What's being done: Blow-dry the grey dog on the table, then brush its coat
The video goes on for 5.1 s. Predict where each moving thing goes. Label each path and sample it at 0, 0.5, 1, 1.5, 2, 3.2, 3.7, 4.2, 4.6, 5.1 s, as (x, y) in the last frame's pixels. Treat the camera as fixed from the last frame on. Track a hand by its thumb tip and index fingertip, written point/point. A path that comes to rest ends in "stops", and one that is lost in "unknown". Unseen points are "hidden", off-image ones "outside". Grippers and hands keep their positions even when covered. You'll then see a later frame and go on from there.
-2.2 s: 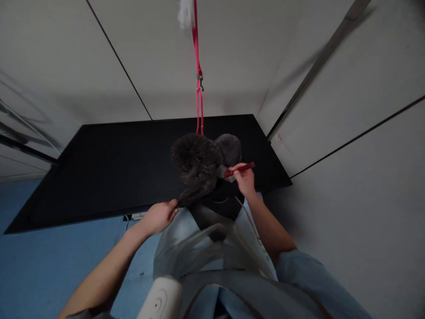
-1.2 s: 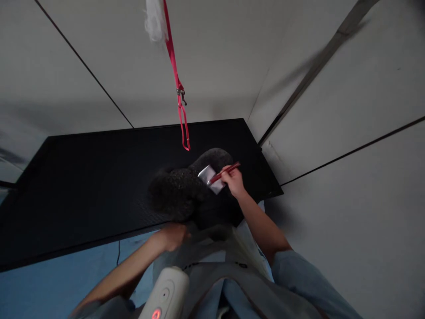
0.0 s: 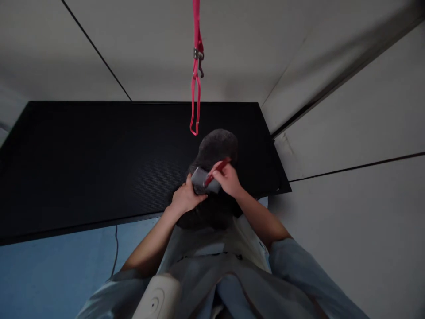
slicker brush with red handle: (211, 177) (219, 165) (216, 172) (216, 174) (215, 175) (219, 186) (230, 176) (239, 171) (225, 197) (235, 179)
grey dog: (212, 171) (209, 171) (208, 170) (209, 168) (211, 167) (210, 175) (212, 178) (215, 178) (217, 179) (216, 182)
left hand: (204, 194)/(189, 172) (208, 198)/(190, 176) (210, 197)/(190, 178) (211, 196)/(191, 180) (211, 194)/(192, 179) (220, 218)/(219, 205) (232, 213)/(235, 205) (225, 215)/(224, 208) (216, 219)/(212, 217) (211, 218)/(207, 216)
right hand: (218, 163)/(221, 161) (216, 162)/(220, 158) (215, 165)/(217, 162) (217, 159)/(220, 157) (219, 156)/(222, 154) (219, 166)/(220, 161) (231, 166)/(232, 162) (238, 168)/(240, 165) (233, 174)/(233, 171) (235, 172)/(237, 168)

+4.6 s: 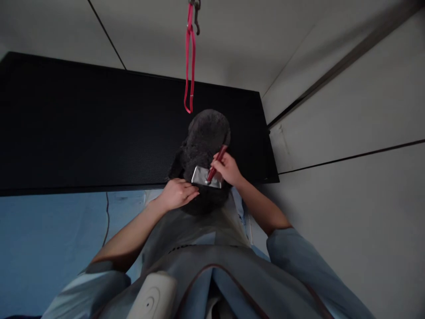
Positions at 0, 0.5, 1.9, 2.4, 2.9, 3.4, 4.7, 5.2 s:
slicker brush with red handle: (211, 174) (223, 157) (216, 191) (228, 193) (218, 199) (210, 203) (220, 185) (211, 191)
grey dog: (205, 155) (204, 158) (202, 164) (201, 166) (199, 164) (201, 163) stops
left hand: (199, 193)/(196, 192) (194, 191)/(191, 190) (196, 213)/(196, 207) (194, 212)/(196, 212) (195, 210)/(197, 210) (196, 209)/(198, 209) (197, 211)/(203, 210) (201, 213)/(206, 211)
right hand: (221, 151)/(223, 149) (223, 148)/(226, 146) (222, 179)/(224, 177) (231, 187)/(234, 185) (230, 190)/(232, 187) (225, 187)/(227, 184) (226, 173)/(228, 171) (219, 170)/(221, 167)

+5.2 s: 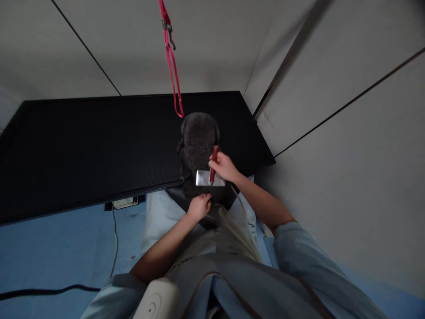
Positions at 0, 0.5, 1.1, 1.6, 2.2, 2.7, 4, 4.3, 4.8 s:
slicker brush with red handle: (212, 174) (222, 159) (226, 159) (217, 176) (216, 181) (242, 163) (224, 168) (231, 166) (231, 152)
left hand: (208, 200)/(212, 198) (209, 201)/(211, 200) (196, 201)/(200, 201) (187, 179)/(187, 174) (201, 175)/(195, 173) (204, 177)/(199, 174) (198, 174)/(202, 175) (202, 174)/(204, 178) (210, 185)/(212, 180)
right hand: (215, 154)/(217, 151) (218, 153)/(220, 150) (224, 153)/(225, 152) (227, 155)/(228, 156) (230, 162)/(232, 162) (242, 159)/(245, 159) (233, 156)/(234, 157) (236, 156)/(238, 156) (233, 146)/(234, 145)

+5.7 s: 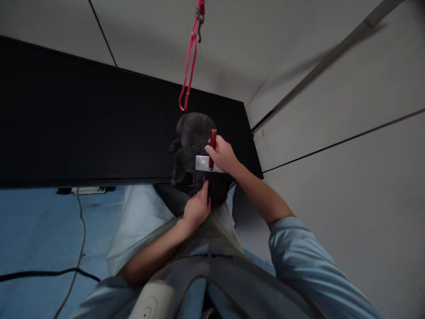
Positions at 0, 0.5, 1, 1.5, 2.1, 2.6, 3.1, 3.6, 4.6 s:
slicker brush with red handle: (211, 159) (220, 166) (222, 181) (226, 163) (220, 160) (228, 160) (227, 166) (206, 157) (207, 158)
left hand: (207, 198)/(208, 185) (209, 204)/(213, 193) (214, 204)/(218, 194) (203, 204)/(210, 197) (174, 180)/(175, 184) (172, 176)/(173, 178) (204, 186)/(204, 186) (168, 172)/(169, 173) (175, 180)/(167, 167)
right hand: (203, 152)/(205, 149) (214, 159)/(214, 157) (224, 162)/(224, 160) (224, 154)/(225, 151) (223, 151)/(223, 151) (234, 155)/(232, 156) (228, 163)/(229, 162) (215, 153)/(215, 155) (211, 153)/(211, 155)

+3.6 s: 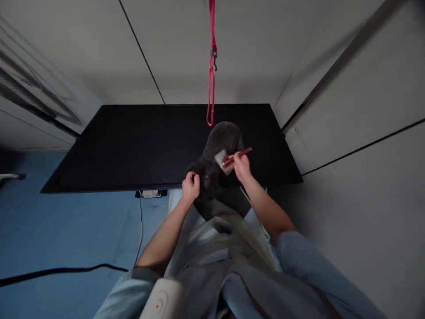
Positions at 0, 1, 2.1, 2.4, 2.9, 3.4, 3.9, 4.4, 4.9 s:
slicker brush with red handle: (228, 160) (230, 161) (224, 166) (226, 164) (221, 175) (231, 161) (223, 170) (222, 167) (228, 166)
left hand: (197, 175)/(198, 176) (203, 182)/(197, 172) (209, 190)/(206, 194) (209, 191)/(206, 194) stops
right hand: (236, 156)/(237, 158) (232, 156)/(233, 158) (222, 160)/(226, 159) (226, 157)/(229, 156) (226, 160)/(229, 158) (229, 157)/(232, 155) (225, 159)/(228, 157) (223, 161)/(226, 157) (227, 160)/(231, 157)

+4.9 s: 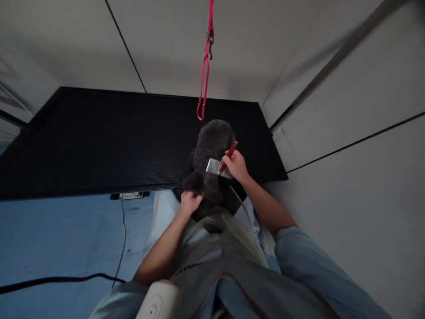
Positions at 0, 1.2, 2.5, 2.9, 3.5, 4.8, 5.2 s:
slicker brush with red handle: (222, 166) (220, 165) (253, 158) (214, 163) (203, 201) (200, 202) (200, 195)
grey dog: (210, 159) (209, 160) (213, 151) (210, 153) (207, 154) (206, 156) (204, 153)
left hand: (202, 193)/(199, 198) (197, 186)/(197, 185) (200, 163)/(195, 160) unknown
right hand: (222, 160)/(225, 156) (222, 159)/(226, 157) (253, 154)/(254, 157) (211, 179)/(207, 176) (199, 210)/(196, 210) (195, 211)/(194, 214) (196, 206)/(195, 208)

